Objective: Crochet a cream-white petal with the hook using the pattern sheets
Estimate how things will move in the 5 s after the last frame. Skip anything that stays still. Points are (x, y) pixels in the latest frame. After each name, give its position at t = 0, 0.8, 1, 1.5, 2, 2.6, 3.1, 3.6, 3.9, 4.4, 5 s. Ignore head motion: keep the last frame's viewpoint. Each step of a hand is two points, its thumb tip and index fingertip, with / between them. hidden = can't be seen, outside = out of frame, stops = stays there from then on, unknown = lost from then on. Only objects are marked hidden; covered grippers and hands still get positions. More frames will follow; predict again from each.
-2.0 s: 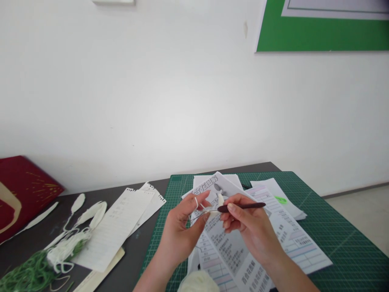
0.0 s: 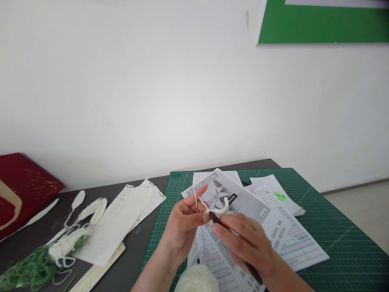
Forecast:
dark red crochet hook: (232, 240) (240, 211) (241, 212) (231, 209) (228, 213) (231, 217) (227, 212) (231, 210) (231, 210) (234, 216) (234, 212)
cream-white crocheted petal: (222, 209) (211, 230) (210, 237) (216, 228) (216, 224) (216, 226) (217, 232) (216, 226) (216, 225) (215, 231) (217, 235)
left hand: (212, 212)/(208, 187) (204, 227)/(206, 194) (202, 233)/(207, 198) (212, 231)/(212, 201) (214, 219)/(211, 194) (212, 222)/(212, 194) (215, 229)/(218, 211) (215, 221)/(216, 199) (216, 224)/(214, 196) (214, 229)/(213, 200) (213, 230)/(214, 204)
right hand: (227, 237)/(212, 228) (235, 213)/(234, 208) (237, 215)/(235, 210) (232, 206)/(229, 207) (220, 211)/(219, 209) (221, 219)/(220, 216) (224, 210)/(221, 209) (227, 210)/(225, 207) (228, 210)/(225, 208) (228, 216)/(226, 214) (236, 209)/(231, 213)

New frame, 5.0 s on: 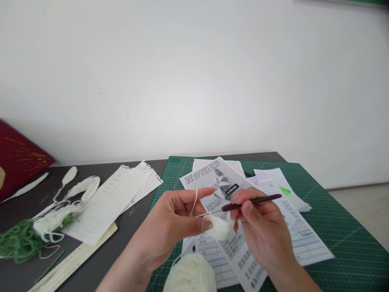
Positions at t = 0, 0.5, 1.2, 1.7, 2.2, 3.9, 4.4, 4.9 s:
dark red crochet hook: (243, 204) (261, 218) (270, 232) (254, 210) (250, 211) hidden (250, 237) (244, 239)
cream-white crocheted petal: (219, 228) (221, 220) (219, 219) (224, 219) (223, 224) (213, 199) (214, 198) (206, 191)
left hand: (217, 223)/(217, 192) (211, 222)/(215, 220) (212, 221)/(209, 227) (214, 220)/(211, 224) (216, 225)/(213, 231) (205, 211)/(206, 212) (206, 206)/(203, 215) (200, 206)/(202, 203)
right hand: (246, 202)/(240, 205) (260, 222)/(251, 223) (263, 235)/(252, 230) (258, 210)/(252, 212) (263, 209)/(254, 212) unknown

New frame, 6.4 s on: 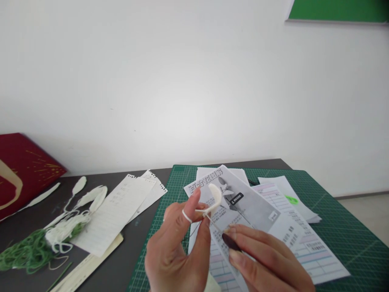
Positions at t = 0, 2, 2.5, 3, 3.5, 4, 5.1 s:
dark red crochet hook: (233, 245) (267, 250) (274, 251) (281, 253) (278, 241) (273, 242) (264, 231)
cream-white crocheted petal: (215, 200) (230, 212) (228, 210) (229, 222) (226, 236) (221, 217) (220, 264)
left hand: (206, 222)/(200, 192) (218, 231)/(224, 197) (216, 229)/(216, 192) (215, 226)/(216, 191) (217, 235)/(223, 237) (217, 227)/(221, 200) (218, 257)/(231, 215)
right hand: (241, 263)/(232, 258) (252, 244)/(257, 240) unknown

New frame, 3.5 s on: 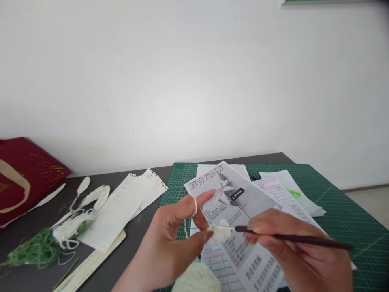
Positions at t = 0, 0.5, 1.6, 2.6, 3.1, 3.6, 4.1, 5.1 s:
dark red crochet hook: (274, 236) (269, 237) (260, 226) (271, 247) (253, 217) (249, 212) (244, 209) (252, 212)
cream-white crocheted petal: (222, 232) (218, 213) (216, 260) (217, 278) (221, 261) (235, 247) (220, 211) (208, 203)
left hand: (213, 231)/(219, 233) (214, 223)/(218, 196) (214, 252)/(227, 211) (215, 270)/(232, 220) (219, 255)/(228, 209) (226, 244)/(228, 203) (206, 236)/(218, 206) (199, 228)/(198, 220)
right hand: (254, 236)/(254, 234) (253, 236)/(250, 233) (254, 227)/(249, 227) (266, 256)/(264, 263) (251, 207)/(253, 218) (251, 203)/(248, 213) (246, 195)/(245, 206) (254, 200)/(255, 217)

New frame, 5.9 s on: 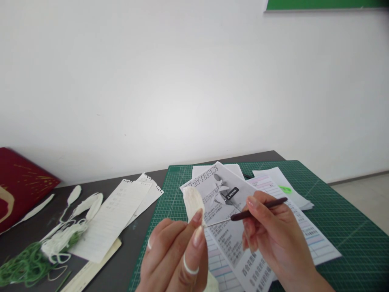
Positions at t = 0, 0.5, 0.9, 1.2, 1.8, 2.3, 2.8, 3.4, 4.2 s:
dark red crochet hook: (249, 213) (271, 227) (266, 228) (239, 210) (229, 208) (230, 202) (229, 203) (229, 201) (226, 204)
cream-white crocheted petal: (193, 204) (205, 209) (221, 240) (217, 235) (215, 230) (212, 228) (214, 229) (214, 225) (210, 217)
left hand: (198, 231)/(203, 230) (203, 225)/(193, 194) (217, 234)/(211, 198) (214, 226)/(207, 187) (213, 217)/(210, 193) (210, 218)/(206, 186) (213, 214)/(209, 188) (213, 213)/(209, 188) (210, 213)/(204, 183)
right hand: (247, 199)/(254, 223) (262, 219)/(257, 236) (263, 225)/(258, 227) (238, 207)/(235, 208) (227, 208)/(224, 205) (231, 199)/(227, 201) (228, 200)/(227, 200) (229, 198)/(226, 200) (218, 211)/(223, 199)

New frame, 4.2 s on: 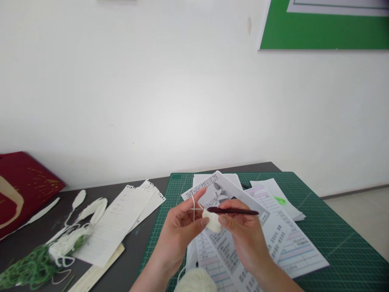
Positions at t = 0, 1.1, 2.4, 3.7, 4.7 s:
dark red crochet hook: (226, 211) (221, 209) (223, 215) (189, 223) (191, 210)
cream-white crocheted petal: (212, 221) (209, 218) (212, 233) (196, 238) (195, 225)
left hand: (212, 218)/(207, 191) (203, 205)/(197, 183) (196, 247)/(207, 206) (202, 242)/(203, 236) (202, 226)/(202, 216)
right hand: (219, 216)/(223, 206) (213, 214)/(214, 208) (218, 226)/(222, 220) (188, 234)/(192, 236) (189, 225)/(184, 230)

